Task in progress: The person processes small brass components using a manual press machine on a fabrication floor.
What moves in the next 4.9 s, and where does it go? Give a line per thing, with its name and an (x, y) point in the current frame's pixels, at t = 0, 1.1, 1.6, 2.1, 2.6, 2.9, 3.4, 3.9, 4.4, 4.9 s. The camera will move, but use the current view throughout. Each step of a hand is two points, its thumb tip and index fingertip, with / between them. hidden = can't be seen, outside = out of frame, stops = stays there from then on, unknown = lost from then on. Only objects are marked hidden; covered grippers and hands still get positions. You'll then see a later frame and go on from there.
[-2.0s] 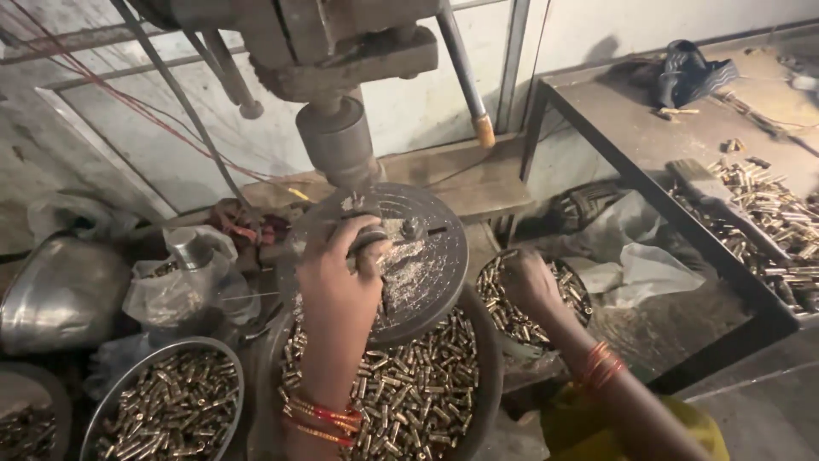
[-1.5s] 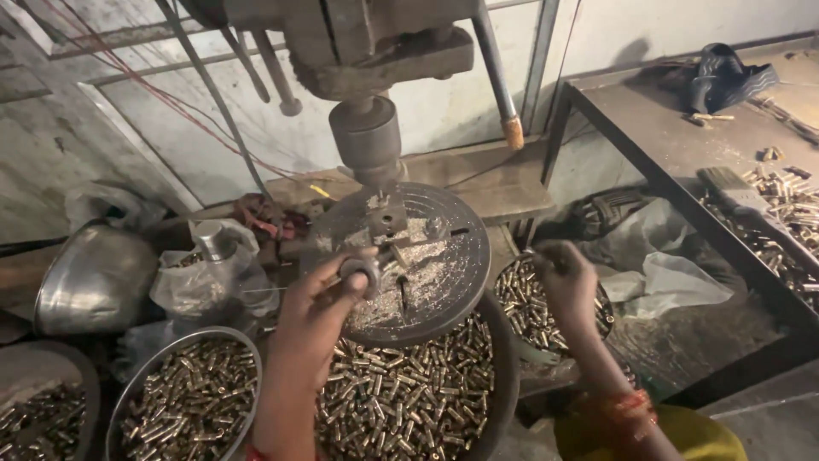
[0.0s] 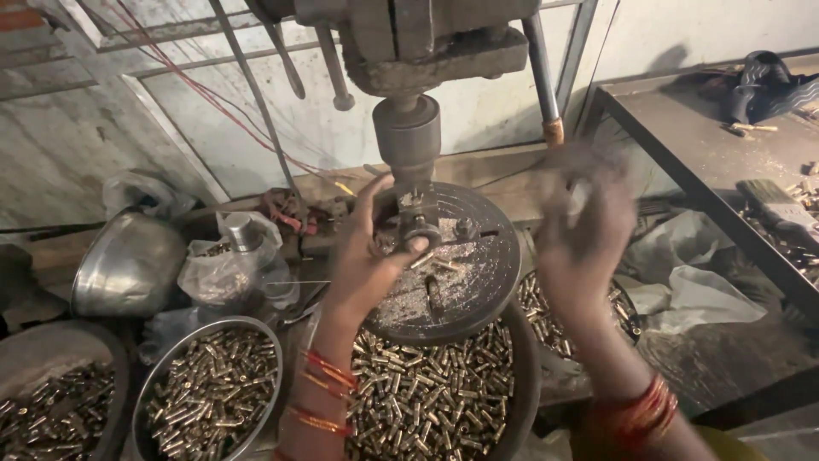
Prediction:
round steel holding jig: (418, 237) (427, 242) (402, 265) (436, 282) (428, 247) (424, 238) (437, 250) (427, 240) (426, 257) (397, 280)
small brass pin: hidden hidden (565, 246) (457, 275) (447, 258) (442, 248) (433, 233) hidden hidden hidden
left hand: (429, 245)/(393, 176) (438, 245)/(432, 220) (414, 273)/(420, 254) (427, 283)/(442, 262) (416, 256)/(422, 224) (428, 245)/(390, 181) (443, 252)/(394, 194) (434, 243)/(424, 216) (441, 260)/(436, 238) (398, 281)/(404, 259)
right hand: (542, 177)/(546, 168) (560, 289)/(548, 283) (569, 257)/(569, 244) (474, 275)/(466, 263) (491, 266)/(467, 247) (522, 197)/(528, 181) (518, 41)/(536, 29) (540, 258)/(538, 254) (552, 301)/(552, 293) (541, 258)/(540, 249)

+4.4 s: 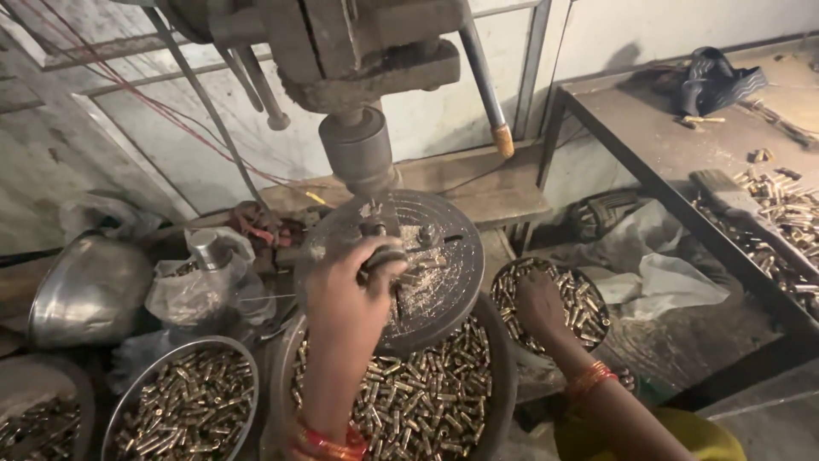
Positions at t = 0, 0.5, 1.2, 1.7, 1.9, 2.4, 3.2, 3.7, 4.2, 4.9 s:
round steel holding jig: (384, 259) (359, 283) (396, 282) (391, 249) (388, 248) (392, 250) (388, 238) (373, 268) (409, 284) (385, 247)
small brass pin: hidden (490, 240) (413, 266) (401, 252) (397, 246) (386, 233) hidden hidden hidden hidden
small brass pin: hidden hidden hidden hidden hidden hidden hidden (501, 246) (432, 269) (380, 230)
left hand: (399, 260)/(392, 240) (360, 284)/(365, 262) (391, 285)/(398, 265) (376, 267)/(390, 228) (384, 251)/(354, 210) (393, 253)/(343, 195) (398, 241)/(392, 220) (376, 273)/(383, 248) (405, 285)/(419, 263) (376, 252)/(347, 204)
right hand: (523, 294)/(522, 286) (498, 252)/(498, 243) (435, 273)/(422, 252) (434, 268)/(418, 255) (457, 261)/(448, 258) (464, 57)/(473, 23) (506, 304)/(502, 299) (516, 247)/(514, 237) (450, 247)/(437, 260) (437, 259)/(435, 241)

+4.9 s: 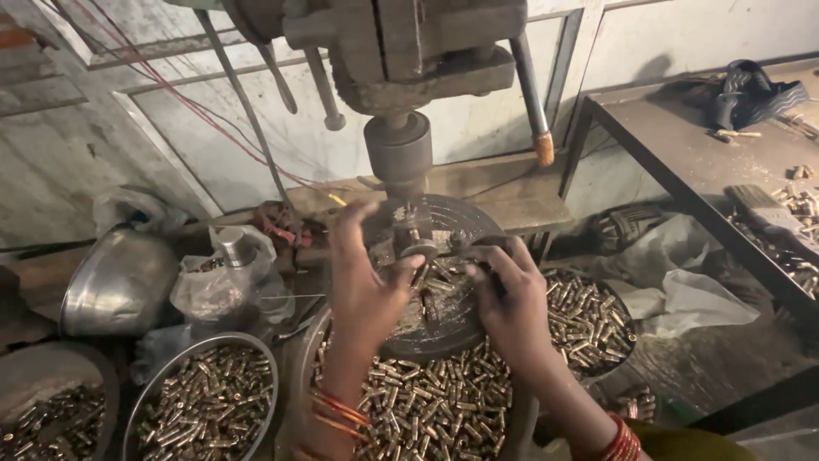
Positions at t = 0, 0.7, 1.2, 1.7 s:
round steel holding jig: (418, 252) (438, 264) (418, 247) (391, 285)
small brass pin: (415, 236) (434, 246) hidden hidden
left hand: (408, 257)/(384, 209) (437, 271)/(392, 207) (431, 247)/(421, 224) (406, 290)/(404, 265)
right hand: (471, 267)/(469, 249) (537, 47)/(530, 34) (525, 277)/(527, 277) (553, 271)/(554, 266)

